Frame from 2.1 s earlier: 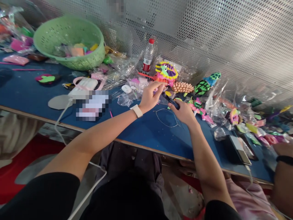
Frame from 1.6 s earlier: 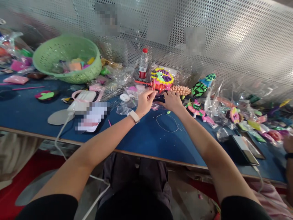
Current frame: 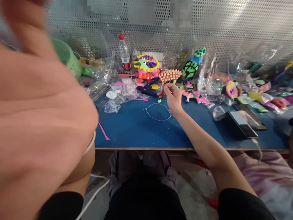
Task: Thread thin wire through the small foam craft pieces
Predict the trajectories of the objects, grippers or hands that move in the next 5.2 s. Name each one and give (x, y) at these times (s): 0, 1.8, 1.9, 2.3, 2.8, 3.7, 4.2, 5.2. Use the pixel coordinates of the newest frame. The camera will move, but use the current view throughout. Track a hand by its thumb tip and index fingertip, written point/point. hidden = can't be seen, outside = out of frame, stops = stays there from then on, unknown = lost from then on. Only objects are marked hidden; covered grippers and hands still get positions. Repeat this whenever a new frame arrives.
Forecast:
short straight wire piece: (163, 86) hidden hidden hidden hidden hidden (159, 102) hidden
spiky peach foam figure: (170, 75) hidden (162, 78) (162, 77) (165, 76) (170, 74) stops

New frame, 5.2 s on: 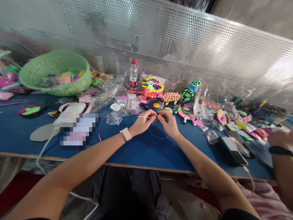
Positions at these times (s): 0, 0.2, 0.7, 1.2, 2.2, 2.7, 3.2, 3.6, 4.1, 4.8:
short straight wire piece: (143, 117) (142, 116) hidden hidden (148, 106) (149, 107) (149, 109) (149, 106) hidden hidden

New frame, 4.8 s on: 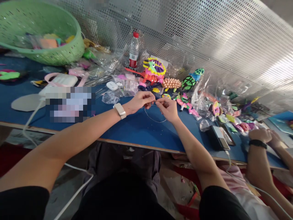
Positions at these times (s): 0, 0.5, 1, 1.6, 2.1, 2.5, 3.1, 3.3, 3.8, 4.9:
short straight wire piece: hidden hidden (150, 87) (149, 107) (147, 133) (148, 131) (149, 132) (149, 132) hidden hidden
left hand: (158, 98)/(153, 102) (154, 100)/(153, 102) (156, 99)/(154, 103) (159, 96)/(152, 102) (144, 156)/(147, 152) (146, 156)/(149, 154) (144, 152)/(154, 144) (144, 154)/(156, 148) (140, 156)/(155, 153) (149, 106)/(149, 106)
right hand: (154, 101)/(155, 104) (153, 102)/(154, 104) (153, 102)/(154, 104) (156, 102)/(155, 104) (157, 101)/(155, 103) (155, 102)/(154, 104) (154, 102)/(153, 104) (156, 101)/(155, 103) (156, 102)/(154, 103) (167, 94)/(166, 95)

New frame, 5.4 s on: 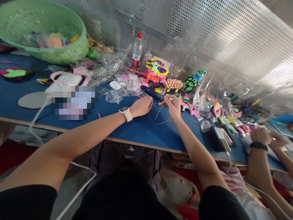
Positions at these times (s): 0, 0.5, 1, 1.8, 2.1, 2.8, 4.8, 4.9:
short straight wire piece: (159, 112) (162, 108) (161, 102) (158, 108) (157, 110) hidden (151, 109) (151, 108)
left hand: (149, 105)/(151, 106) (156, 101)/(155, 102) (160, 104)/(158, 105) (159, 107)/(159, 108) (159, 107)/(159, 109) (158, 105)/(162, 102) (156, 98)/(156, 101) (157, 98)/(155, 102)
right hand: (164, 96)/(166, 99) (164, 95)/(166, 97) (162, 97)/(164, 98) (164, 98)/(162, 103) stops

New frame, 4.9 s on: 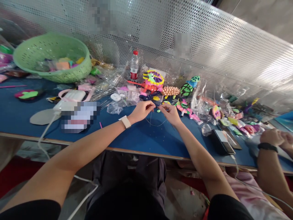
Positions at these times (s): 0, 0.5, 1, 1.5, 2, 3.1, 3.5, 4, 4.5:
thin wire loop: (156, 117) (156, 117) (156, 117) (156, 118) (156, 117) (157, 112) (158, 104) stops
left hand: (155, 106)/(154, 110) (158, 105)/(154, 111) (161, 107)/(155, 113) (161, 108)/(156, 114) (156, 106)/(156, 111) (153, 99)/(152, 108) (151, 91)/(150, 101) (148, 92)/(150, 101) (153, 96)/(153, 101)
right hand: (158, 106)/(158, 110) (158, 106)/(157, 107) (157, 106)/(157, 108) (157, 107)/(158, 110) (157, 107)/(157, 109) (165, 102)/(162, 104) (168, 103)/(165, 97) (167, 101)/(165, 102) (170, 101)/(167, 99)

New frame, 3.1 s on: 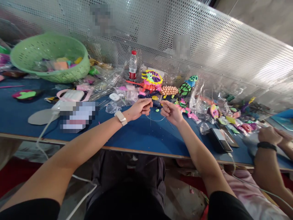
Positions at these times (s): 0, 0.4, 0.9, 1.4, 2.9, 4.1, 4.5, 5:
thin wire loop: (156, 112) (156, 104) (156, 105) (157, 106) (154, 114) (154, 113) (151, 107) (150, 108)
short straight wire piece: (151, 117) (150, 115) (150, 116) (150, 115) (150, 116) (151, 116) (151, 119) (152, 124)
left hand: (152, 99)/(151, 107) (149, 91)/(149, 101) (147, 92)/(149, 100) (152, 95)/(151, 100) (152, 98)/(156, 99) (153, 97)/(154, 104) (141, 86)/(144, 98) (143, 91)/(145, 101)
right hand: (164, 101)/(160, 103) (166, 102)/(163, 96) (165, 100)/(164, 102) (168, 101)/(166, 98) (162, 104)/(161, 103) (163, 102)/(159, 101) (150, 119)/(148, 119) (150, 154)/(147, 133)

